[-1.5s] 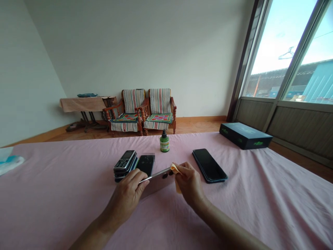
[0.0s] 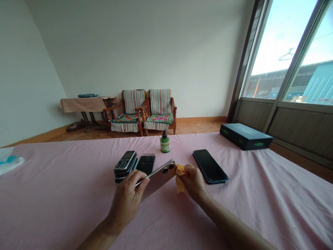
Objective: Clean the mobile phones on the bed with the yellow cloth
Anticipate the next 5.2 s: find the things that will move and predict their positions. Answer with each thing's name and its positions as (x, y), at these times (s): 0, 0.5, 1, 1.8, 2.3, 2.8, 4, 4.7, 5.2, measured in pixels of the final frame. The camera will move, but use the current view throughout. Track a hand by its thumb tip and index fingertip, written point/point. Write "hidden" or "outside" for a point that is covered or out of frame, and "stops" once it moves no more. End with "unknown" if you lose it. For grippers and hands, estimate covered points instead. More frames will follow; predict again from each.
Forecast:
gold smartphone: (156, 181) (158, 181) (159, 180) (165, 182) (167, 184) (164, 185) (163, 184) (161, 185) (162, 181)
yellow cloth: (180, 178) (175, 183) (171, 197) (180, 189) (185, 174) (178, 179) (174, 184) (170, 186) (163, 190)
left hand: (148, 178)/(147, 182) (150, 178)/(148, 183) (151, 176)/(152, 177) (167, 202)/(171, 180) (167, 202)/(170, 182) (164, 199)/(167, 181) (161, 198)/(165, 182) (157, 193)/(162, 182) (157, 191)/(166, 184)
right hand: (176, 170)/(176, 177) (173, 173)/(172, 180) (163, 186)/(164, 193) (173, 180)/(176, 187) (183, 168)/(184, 175) (175, 173)/(174, 183) (173, 180)/(167, 183) (180, 193)/(166, 178) (170, 210)/(154, 191)

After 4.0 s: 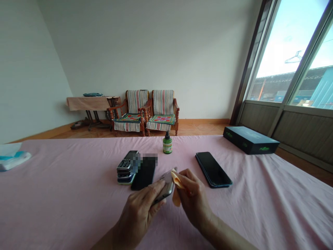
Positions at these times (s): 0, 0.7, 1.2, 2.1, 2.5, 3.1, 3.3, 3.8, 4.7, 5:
yellow cloth: (177, 186) (173, 188) (167, 192) (173, 190) (174, 192) (173, 194) (174, 192) (170, 203) (172, 199) (173, 199)
left hand: (164, 200)/(168, 184) (160, 194)/(165, 183) (160, 192)/(169, 185) (162, 187)/(166, 181) (160, 187)/(163, 180) (161, 188)/(164, 181) (160, 188)/(164, 180) (161, 188)/(166, 181) (161, 191)/(166, 184) (161, 192)/(166, 184)
right hand: (176, 182)/(170, 185) (183, 195)/(170, 180) (173, 213)/(158, 192) (178, 203)/(167, 183) (181, 201)/(171, 185) (180, 202)/(170, 188) (183, 199)/(172, 186) (178, 202)/(168, 192) (180, 202)/(171, 192) (179, 203)/(171, 193)

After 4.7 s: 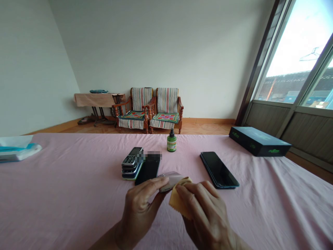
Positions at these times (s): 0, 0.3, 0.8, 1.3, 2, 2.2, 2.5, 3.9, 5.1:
gold smartphone: (172, 181) (172, 181) (174, 181) (174, 185) (176, 190) (176, 194) stops
yellow cloth: (178, 197) (179, 198) (176, 202) (189, 199) (177, 200) (177, 190) (174, 172) (172, 175) (175, 177)
left hand: (166, 189)/(171, 181) (166, 189)/(171, 182) (167, 190)/(173, 183) (167, 194)/(175, 189) (167, 214)/(178, 211) (169, 206)/(172, 212) (168, 205)/(171, 211) (173, 214)/(173, 211) (175, 214)/(172, 216)
right hand: (186, 201)/(177, 190) (185, 202)/(177, 192) (186, 202)/(176, 192) (188, 195)/(183, 188) (178, 202)/(175, 211) (180, 193)/(175, 198) (176, 175)/(173, 179) (172, 175)/(170, 179) (169, 190)/(163, 194)

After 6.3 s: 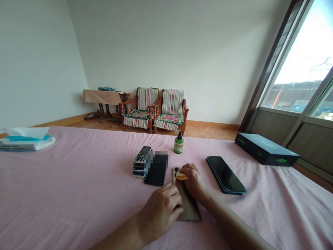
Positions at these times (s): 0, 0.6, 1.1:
yellow cloth: (182, 176) (187, 179) (181, 190)
left hand: (182, 211)/(182, 210) (182, 210)/(183, 210) (178, 205)/(182, 211)
right hand: (184, 176)/(179, 178) (187, 179)/(182, 179) (181, 192)/(175, 198)

